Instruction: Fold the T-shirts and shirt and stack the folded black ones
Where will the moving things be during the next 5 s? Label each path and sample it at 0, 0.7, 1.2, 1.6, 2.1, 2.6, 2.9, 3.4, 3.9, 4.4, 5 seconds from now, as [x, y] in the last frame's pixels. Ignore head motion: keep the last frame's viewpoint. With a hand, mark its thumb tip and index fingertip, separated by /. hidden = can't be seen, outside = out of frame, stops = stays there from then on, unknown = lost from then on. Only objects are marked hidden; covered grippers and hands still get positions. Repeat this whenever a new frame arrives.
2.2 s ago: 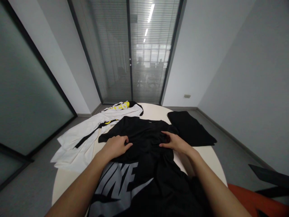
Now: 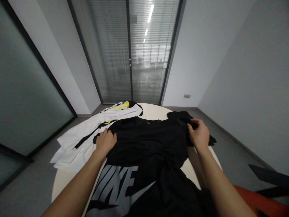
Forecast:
black Nike T-shirt: [144, 168] [144, 167] [144, 167] [144, 165] [144, 159] [144, 159] [144, 159] [144, 159] [144, 158] [144, 159] [145, 156]
left hand: [115, 134]/[110, 133] [117, 131]/[113, 119] [112, 128]/[102, 119] [115, 118]/[107, 111] [120, 118]/[110, 105] [132, 132]/[130, 120] [128, 131]/[127, 124] [126, 131]/[125, 121] [114, 125]/[111, 116] [123, 129]/[121, 123] [125, 127]/[125, 126]
right hand: [188, 124]/[191, 120] [183, 129]/[185, 125] [181, 128]/[181, 120] [181, 122]/[181, 115] [176, 121]/[177, 112] [160, 122]/[158, 121] [169, 137]/[165, 135] [165, 133]/[169, 133] [153, 134]/[154, 128] [156, 133]/[158, 129] [155, 130]/[155, 126]

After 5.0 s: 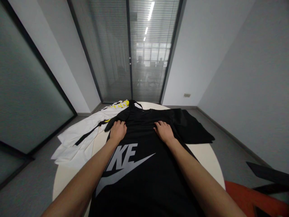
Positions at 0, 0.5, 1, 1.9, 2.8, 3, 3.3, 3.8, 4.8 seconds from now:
black Nike T-shirt: [144, 153] [146, 152] [145, 153] [145, 155] [144, 158] [143, 158] [144, 157] [143, 156] [141, 158]
left hand: [125, 125]/[125, 124] [128, 128]/[127, 125] [131, 122]/[129, 124] [131, 127]/[128, 125] [133, 134]/[129, 126] [125, 126]/[123, 115] [114, 118]/[107, 108] unknown
right hand: [155, 127]/[155, 124] [137, 143]/[136, 134] [136, 143]/[138, 133] [135, 146]/[136, 136] [134, 156]/[135, 141] [136, 152]/[136, 142] [138, 152]/[136, 141] [134, 158]/[133, 141] [143, 142]/[143, 137]

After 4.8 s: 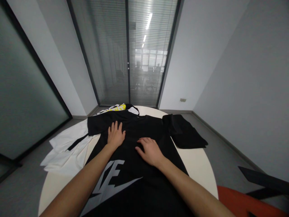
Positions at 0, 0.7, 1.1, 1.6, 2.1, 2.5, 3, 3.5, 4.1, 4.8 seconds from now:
left hand: [124, 131]/[122, 124] [128, 134]/[126, 128] [128, 134]/[126, 128] unknown
right hand: [137, 147]/[138, 142] [170, 123]/[176, 117] [166, 122]/[166, 115] [147, 132]/[151, 124] [146, 131]/[153, 125] [145, 131]/[151, 126] [165, 127]/[166, 127] [163, 130]/[167, 129] [164, 130]/[162, 128] [162, 131]/[161, 125]

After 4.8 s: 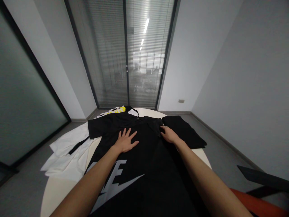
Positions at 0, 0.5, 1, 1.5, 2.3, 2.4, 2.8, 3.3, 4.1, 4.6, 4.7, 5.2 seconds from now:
left hand: [138, 141]/[136, 132] [142, 145]/[141, 135] [138, 142]/[138, 135] [139, 143]/[139, 135] [140, 140]/[144, 133] [141, 140]/[144, 134] [139, 139]/[142, 134] [140, 140]/[141, 132] [141, 139]/[142, 133] [158, 175]/[162, 168] [163, 196]/[172, 181] outside/[182, 203]
right hand: [162, 132]/[161, 126] [163, 130]/[159, 125] [143, 138]/[139, 130] [142, 133]/[144, 130] [146, 146]/[146, 137] [151, 152]/[151, 144] [153, 173]/[149, 156] [155, 196]/[153, 180] [146, 178]/[146, 183] [152, 134]/[154, 136] [152, 134]/[154, 136] [153, 133]/[154, 130]

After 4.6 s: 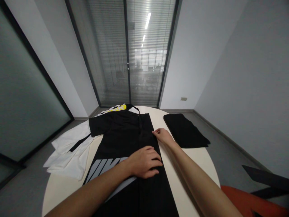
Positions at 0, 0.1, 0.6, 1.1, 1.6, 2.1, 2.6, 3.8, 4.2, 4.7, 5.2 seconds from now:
black Nike T-shirt: [133, 161] [132, 161] [133, 161] [137, 164] [139, 164] [143, 164] stops
left hand: [159, 174]/[163, 167] [163, 196]/[173, 181] outside/[184, 204] outside/[192, 215] [171, 209]/[175, 185] [164, 182]/[159, 156] [119, 131]/[116, 123] [127, 131]/[131, 119] [119, 130]/[118, 124] [118, 134]/[116, 134] [120, 133]/[118, 131]
right hand: [153, 132]/[155, 135] [153, 132]/[155, 134] [154, 132]/[155, 128] [147, 135]/[147, 129] [147, 132]/[148, 128] [152, 133]/[152, 127] [151, 129]/[152, 125] [150, 129]/[151, 127] [150, 129]/[151, 127] [146, 130]/[146, 125] [127, 131]/[125, 129]

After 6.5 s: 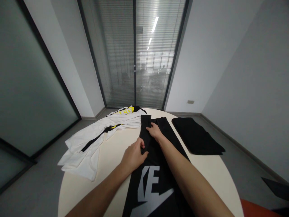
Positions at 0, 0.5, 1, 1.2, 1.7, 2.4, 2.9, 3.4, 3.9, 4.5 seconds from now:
black Nike T-shirt: [160, 166] [164, 165] [164, 165] [165, 165] [166, 165] [166, 166] [160, 162] stops
left hand: [146, 152]/[144, 147] [160, 170]/[161, 154] [154, 176]/[159, 178] [162, 170]/[164, 174] [168, 184]/[170, 184] [172, 207]/[180, 186] [153, 175]/[163, 168] [155, 186]/[158, 185] [165, 214]/[170, 203] outside
right hand: [146, 128]/[146, 125] [154, 126]/[155, 120] [157, 130]/[158, 125] [159, 131]/[158, 128] [161, 131]/[160, 127] [168, 131]/[164, 127] [161, 135]/[161, 128] [162, 146]/[157, 139] [164, 150]/[159, 149] [163, 153]/[157, 145]

